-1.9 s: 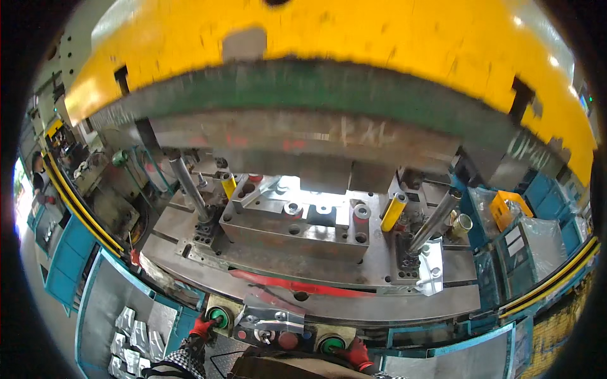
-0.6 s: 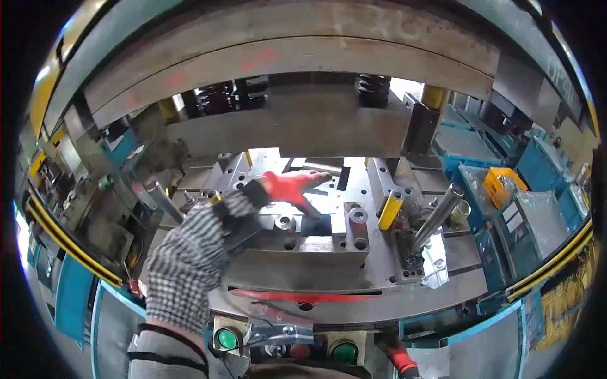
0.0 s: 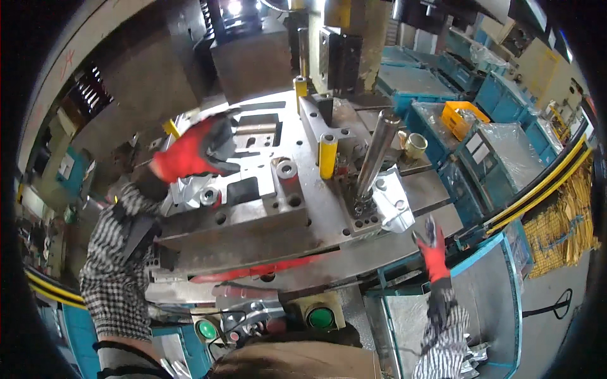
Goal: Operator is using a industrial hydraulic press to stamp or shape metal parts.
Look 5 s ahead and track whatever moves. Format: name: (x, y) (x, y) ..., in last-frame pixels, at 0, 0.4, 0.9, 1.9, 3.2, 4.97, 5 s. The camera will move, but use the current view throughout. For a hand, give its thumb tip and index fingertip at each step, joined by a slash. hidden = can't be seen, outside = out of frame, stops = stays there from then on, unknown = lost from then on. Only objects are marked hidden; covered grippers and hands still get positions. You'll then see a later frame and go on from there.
stamped silver sheet metal bracket: (207, 174) (228, 311) (250, 305) (248, 310) stops
stamped silver sheet metal bracket: (393, 201) (385, 188) (400, 190) (203, 174) (200, 179) stops
left hand: (226, 173)/(231, 115) (234, 348)/(233, 288) (266, 310)/(271, 284) (242, 325)/(232, 294) (210, 333)/(200, 324) (192, 247)/(193, 211) (198, 229)/(200, 186)
right hand: (413, 239)/(429, 219) (378, 210)/(396, 183) (405, 210)/(415, 186) (237, 176)/(227, 142) (327, 324)/(338, 300) (329, 319)/(340, 297) (329, 319)/(339, 297)

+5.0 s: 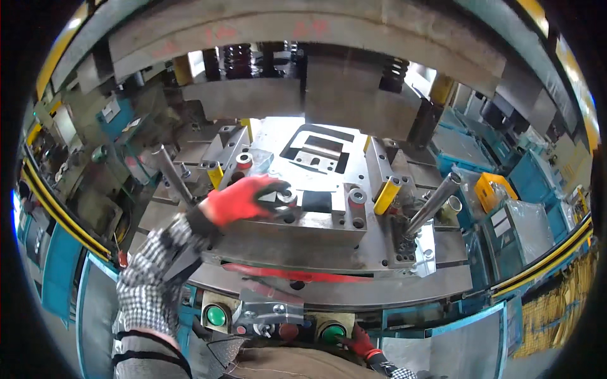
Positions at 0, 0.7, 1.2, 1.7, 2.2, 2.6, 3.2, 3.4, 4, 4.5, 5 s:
stamped silver sheet metal bracket: (289, 176) (309, 179) (280, 305) (273, 302) (268, 309) stops
stamped silver sheet metal bracket: (425, 250) (425, 250) (423, 235) (428, 238) (417, 269) (332, 197) (284, 180) (277, 177) (273, 184) stops
left hand: (266, 220)/(284, 184) (312, 186)/(329, 147) (268, 339)/(286, 283) (278, 314)/(295, 293) (288, 317)/(308, 296) (274, 318)/(295, 298) (278, 322)/(298, 298) (277, 321)/(294, 295) (212, 324)/(202, 310) (206, 320)/(193, 310) (214, 314)/(205, 306)
right hand: (335, 340)/(349, 323) (420, 302)/(439, 291) (412, 252)/(432, 234) (425, 257)/(444, 236) (425, 319)/(426, 273) (350, 232)/(354, 174) (308, 182)/(306, 161) (295, 176)/(293, 155) (344, 335)/(354, 319) (338, 334)/(345, 315) (341, 331)/(349, 312)

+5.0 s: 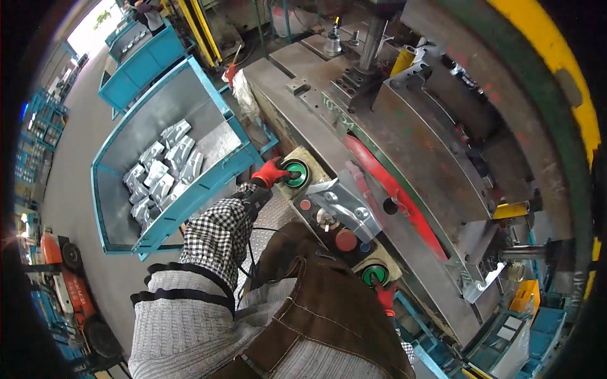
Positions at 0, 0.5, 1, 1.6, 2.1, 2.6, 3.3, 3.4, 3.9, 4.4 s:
stamped silver sheet metal bracket: (463, 114) (463, 114) (463, 114) (478, 146) (457, 198) (367, 204) stops
stamped silver sheet metal bracket: (485, 281) (485, 281) (485, 281) (485, 281) (491, 278) (491, 271) (499, 293) (504, 263) (482, 119) (465, 118)
left hand: (287, 172)/(284, 160) (289, 171)/(288, 162) (420, 115)/(447, 108) (469, 147)/(487, 145) (391, 210)/(470, 182) (345, 228)/(383, 211) (346, 217)/(380, 215) (351, 216)/(382, 212) stops
right hand: (371, 279)/(390, 270) (370, 279)/(389, 271) (371, 277)/(383, 268) (396, 337)/(401, 332) (470, 283)/(492, 288) (471, 275)/(496, 278) (455, 332)/(490, 299) (459, 308)/(501, 268) (487, 157)/(504, 120) (477, 139)/(482, 119)

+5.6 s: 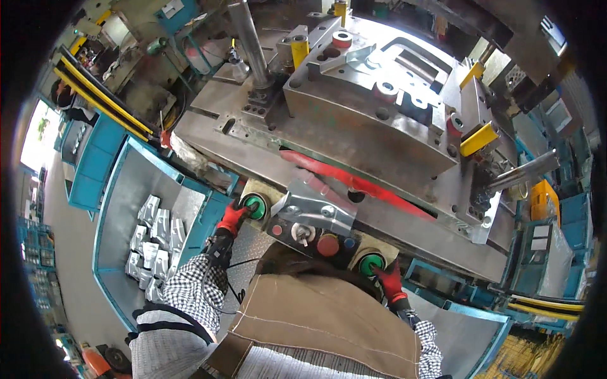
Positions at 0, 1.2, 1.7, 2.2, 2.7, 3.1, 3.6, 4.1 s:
stamped silver sheet metal bracket: (389, 76) (389, 76) (389, 76) (410, 90) (364, 179) (329, 204) (323, 207) (323, 207)
stamped silver sheet metal bracket: (487, 217) (487, 217) (487, 217) (482, 210) (486, 209) (497, 228) (467, 193) (383, 79)
left hand: (245, 205)/(241, 195) (253, 199)/(251, 190) (361, 87)/(379, 57) (400, 104)/(425, 87) (323, 218)/(382, 160) (320, 229)/(354, 198) (318, 222)/(351, 200) (318, 227)/(351, 203)
right hand: (370, 269)/(387, 254) (372, 265)/(386, 252) (478, 226)/(495, 225) (465, 222)/(493, 219) (472, 224)/(496, 216) (481, 259)/(498, 247) (451, 237)/(488, 184) (409, 97)/(408, 71)

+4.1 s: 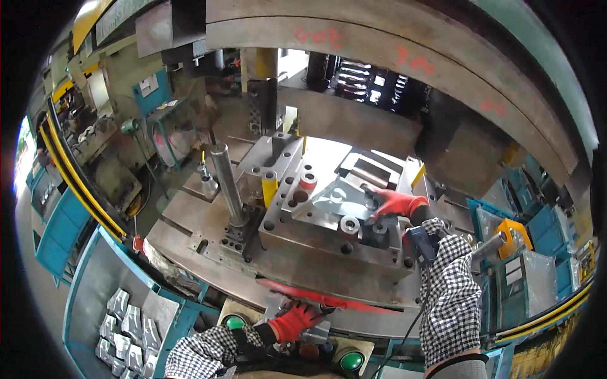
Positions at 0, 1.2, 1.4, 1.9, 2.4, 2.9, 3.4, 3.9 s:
stamped silver sheet metal bracket: (340, 203) (336, 209) (336, 209) (336, 209) (336, 209) (336, 209) (358, 210) (325, 313)
left hand: (295, 338)/(322, 315) (219, 322)/(214, 314) (220, 319)/(213, 309) (226, 316)/(220, 307) (224, 317)/(220, 308) (328, 247)/(341, 204) (360, 230)/(376, 199) (310, 354)/(352, 295)
right hand: (365, 219)/(362, 189) (345, 356)/(354, 340) (344, 357)/(358, 341) (345, 356)/(359, 340) (349, 356)/(360, 339) (432, 304)/(456, 294) (429, 296)/(455, 286) (441, 293)/(457, 283)

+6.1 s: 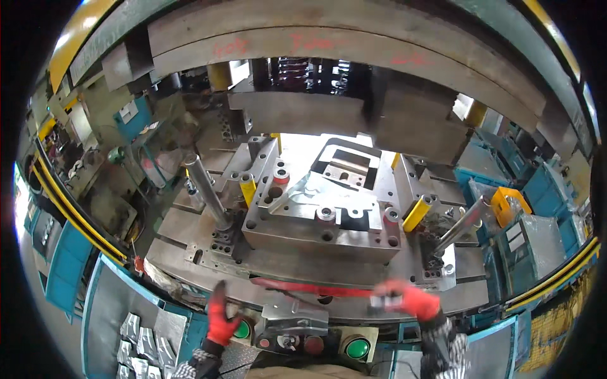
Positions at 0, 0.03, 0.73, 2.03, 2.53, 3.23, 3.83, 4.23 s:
stamped silver sheet metal bracket: (327, 195) (327, 195) (327, 195) (327, 195) (341, 195) (340, 251) (306, 313) (305, 321)
stamped silver sheet metal bracket: (448, 266) (448, 266) (448, 266) (448, 266) (447, 254) (446, 254) (463, 260) (458, 271)
left hand: (244, 315)/(229, 290) (232, 311)/(212, 288) (233, 325)/(228, 320) (214, 309)/(214, 300) (346, 215)/(358, 185) (329, 287)/(360, 211) (303, 330)/(323, 304) (311, 326)/(322, 307)
right hand: (369, 299)/(365, 278) (379, 321)/(371, 301) (352, 353)/(373, 341) (399, 329)/(403, 323) (436, 272)/(456, 259) (434, 272)/(452, 254) (465, 275)/(480, 258) (445, 311)/(464, 260)

